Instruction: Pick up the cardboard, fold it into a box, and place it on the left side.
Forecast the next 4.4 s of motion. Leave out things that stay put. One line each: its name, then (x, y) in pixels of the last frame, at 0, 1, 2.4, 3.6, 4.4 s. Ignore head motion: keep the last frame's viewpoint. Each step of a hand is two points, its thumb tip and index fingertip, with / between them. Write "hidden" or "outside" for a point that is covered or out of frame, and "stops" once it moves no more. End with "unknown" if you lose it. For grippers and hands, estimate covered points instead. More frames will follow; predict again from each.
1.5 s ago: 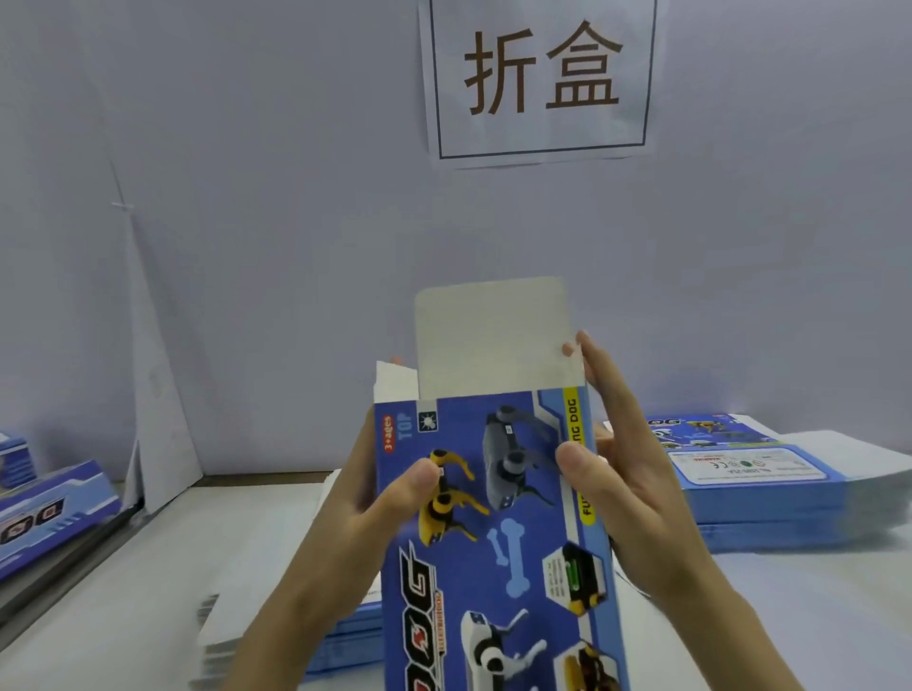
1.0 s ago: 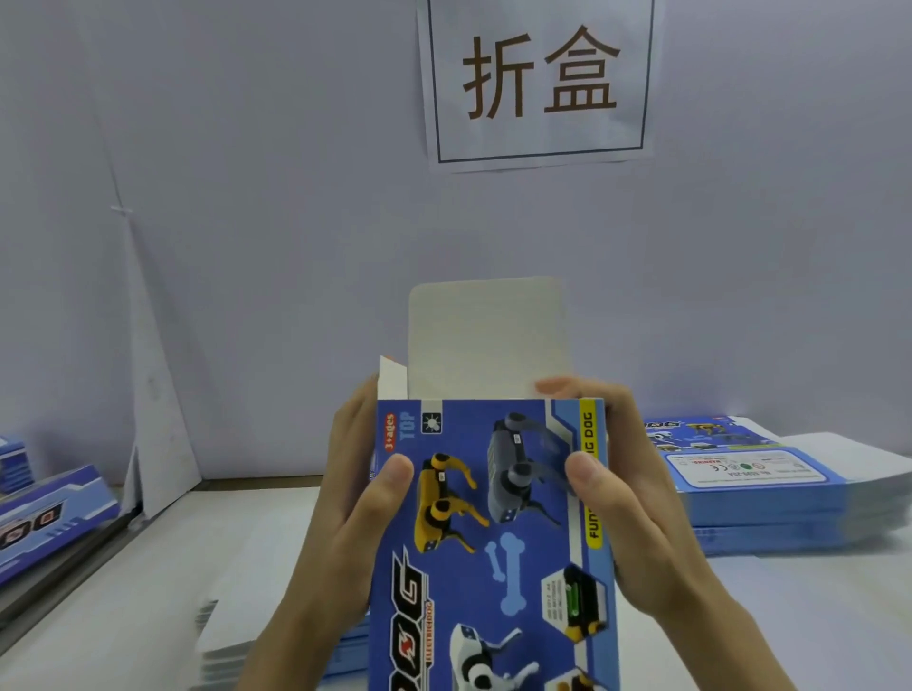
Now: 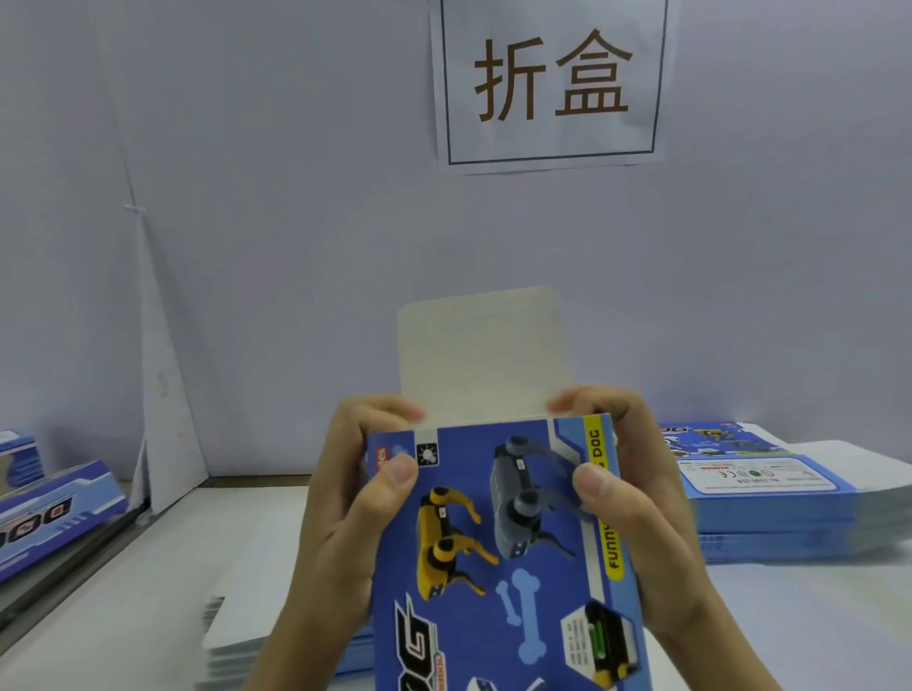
blue robot dog cardboard box: (506, 570) (434, 469) (430, 508) (422, 502) (537, 554)
left hand: (407, 456)/(413, 447) (511, 544)/(427, 318) (544, 602)/(528, 465) (526, 557)/(511, 434) (533, 505)/(461, 340)
right hand: (578, 481)/(568, 439) (620, 397)/(661, 315) (629, 389)/(609, 381) (540, 417)/(523, 376) (612, 447)/(610, 403)

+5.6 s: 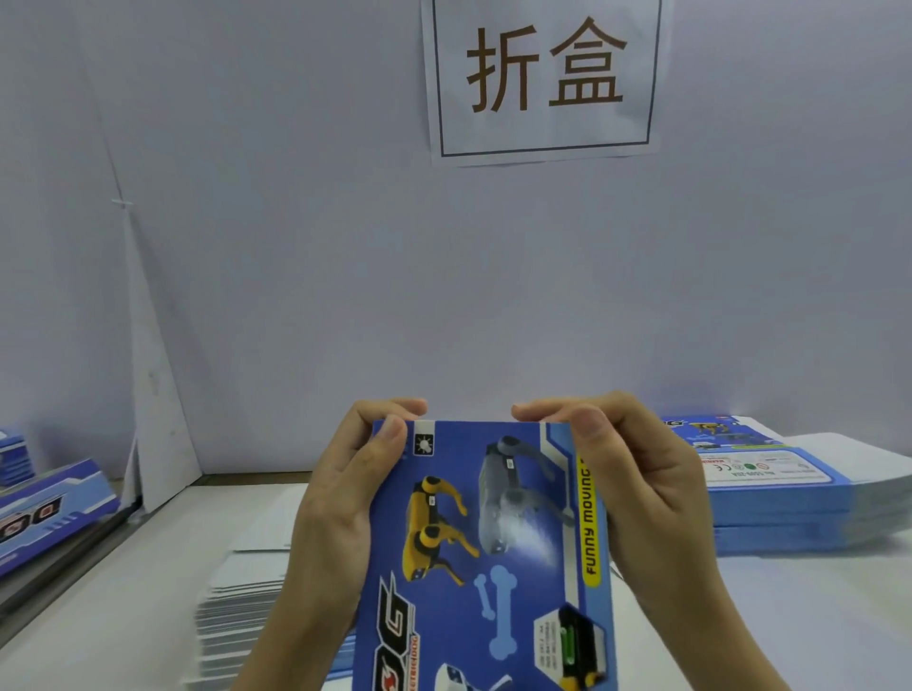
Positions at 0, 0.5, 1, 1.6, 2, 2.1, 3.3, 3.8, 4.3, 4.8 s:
blue robot dog cardboard box: (492, 577) (389, 485) (500, 480) (483, 491) (488, 444) (481, 430) (418, 475) (443, 475) (469, 476) (439, 489)
left hand: (420, 427)/(411, 445) (259, 425)/(270, 429) (397, 428)/(390, 427) (384, 472)/(416, 457) (421, 499)/(415, 460) (416, 486)/(409, 450) (480, 556)/(436, 378) unknown
right hand: (592, 404)/(538, 417) (517, 526)/(489, 462) (574, 427)/(567, 428) (547, 453)/(524, 465) (638, 378)/(546, 402) (664, 373)/(541, 379) (624, 415)/(612, 390) unknown

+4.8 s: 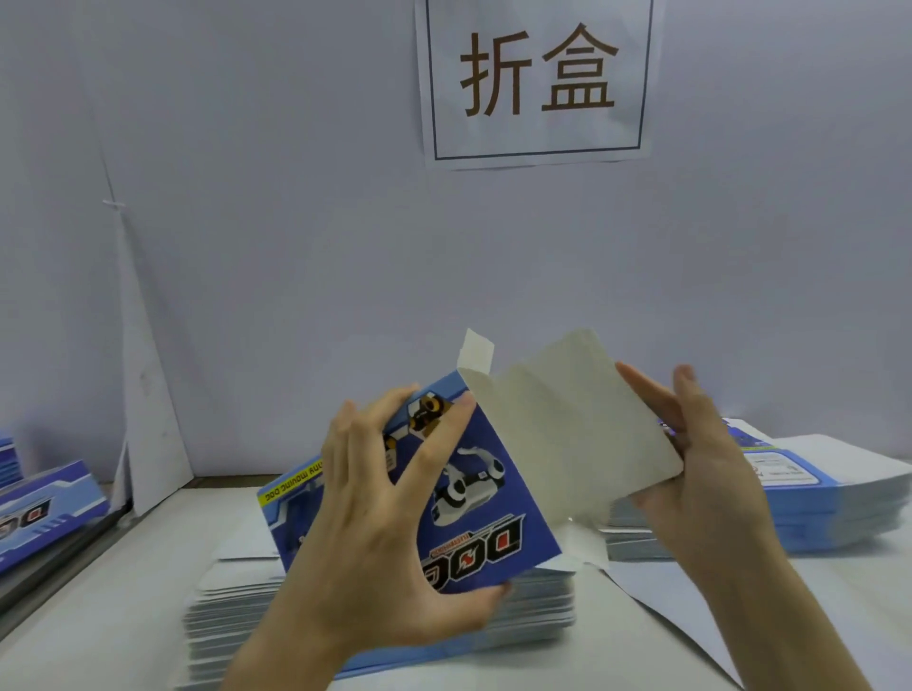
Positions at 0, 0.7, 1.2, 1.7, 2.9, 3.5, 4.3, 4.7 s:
blue robot dog cardboard box: (425, 492) (413, 484) (437, 455) (479, 433) outside hidden hidden hidden
blue robot dog cardboard box: (391, 527) (391, 527) (391, 527) (391, 527) (391, 527) (403, 454) (443, 408) (460, 450)
left hand: (519, 576)/(461, 388) (504, 565)/(436, 382) (424, 426)/(376, 358) (435, 460)/(435, 464) (419, 494)/(418, 450) (396, 453)/(418, 440) (524, 472)/(475, 362) (472, 431)/(461, 381)
right hand: (660, 372)/(613, 374) (606, 395)/(580, 379) (469, 533)/(482, 422) (503, 454)/(513, 414) (484, 481)/(471, 444) (550, 418)/(579, 378) (448, 494)/(427, 401) (434, 516)/(402, 433)

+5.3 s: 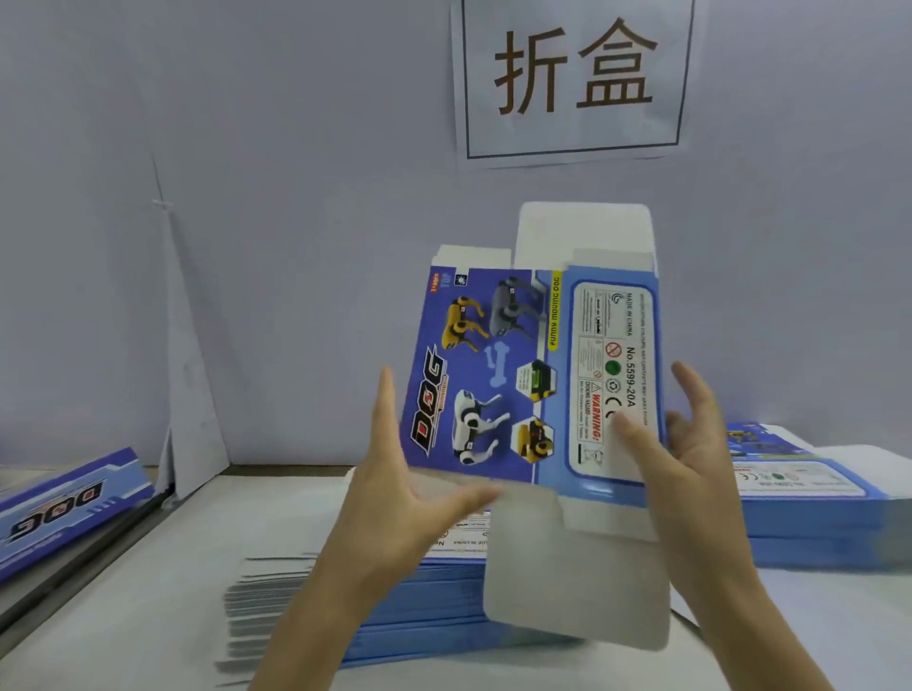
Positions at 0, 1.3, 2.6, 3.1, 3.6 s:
blue robot dog cardboard box: (534, 382) (469, 390) (511, 462) (497, 455) (521, 414)
left hand: (507, 497)/(404, 355) (458, 445)/(433, 390) (431, 447)/(431, 427) (389, 379)/(430, 401) (415, 428)/(413, 419)
right hand: (617, 406)/(663, 354) (530, 456)/(520, 390) (592, 439)/(579, 440) (569, 446)/(566, 386) (572, 425)/(578, 441)

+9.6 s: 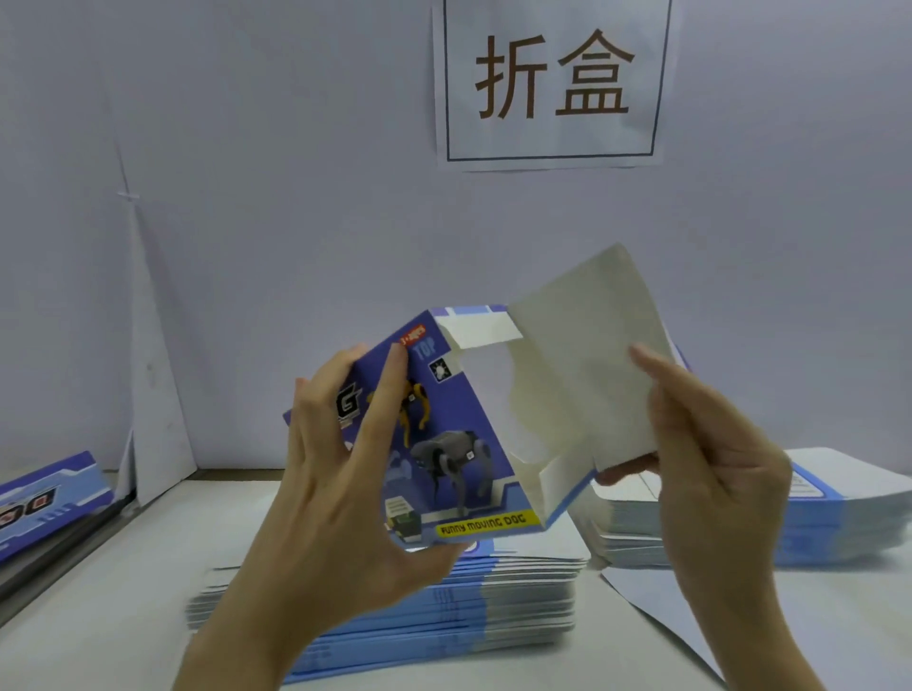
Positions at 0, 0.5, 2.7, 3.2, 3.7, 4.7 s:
blue robot dog cardboard box: (449, 435) (441, 453) hidden hidden hidden (495, 575)
left hand: (473, 531)/(402, 337) (456, 548)/(436, 361) unknown
right hand: (661, 394)/(651, 351) (736, 373)/(646, 356) unknown

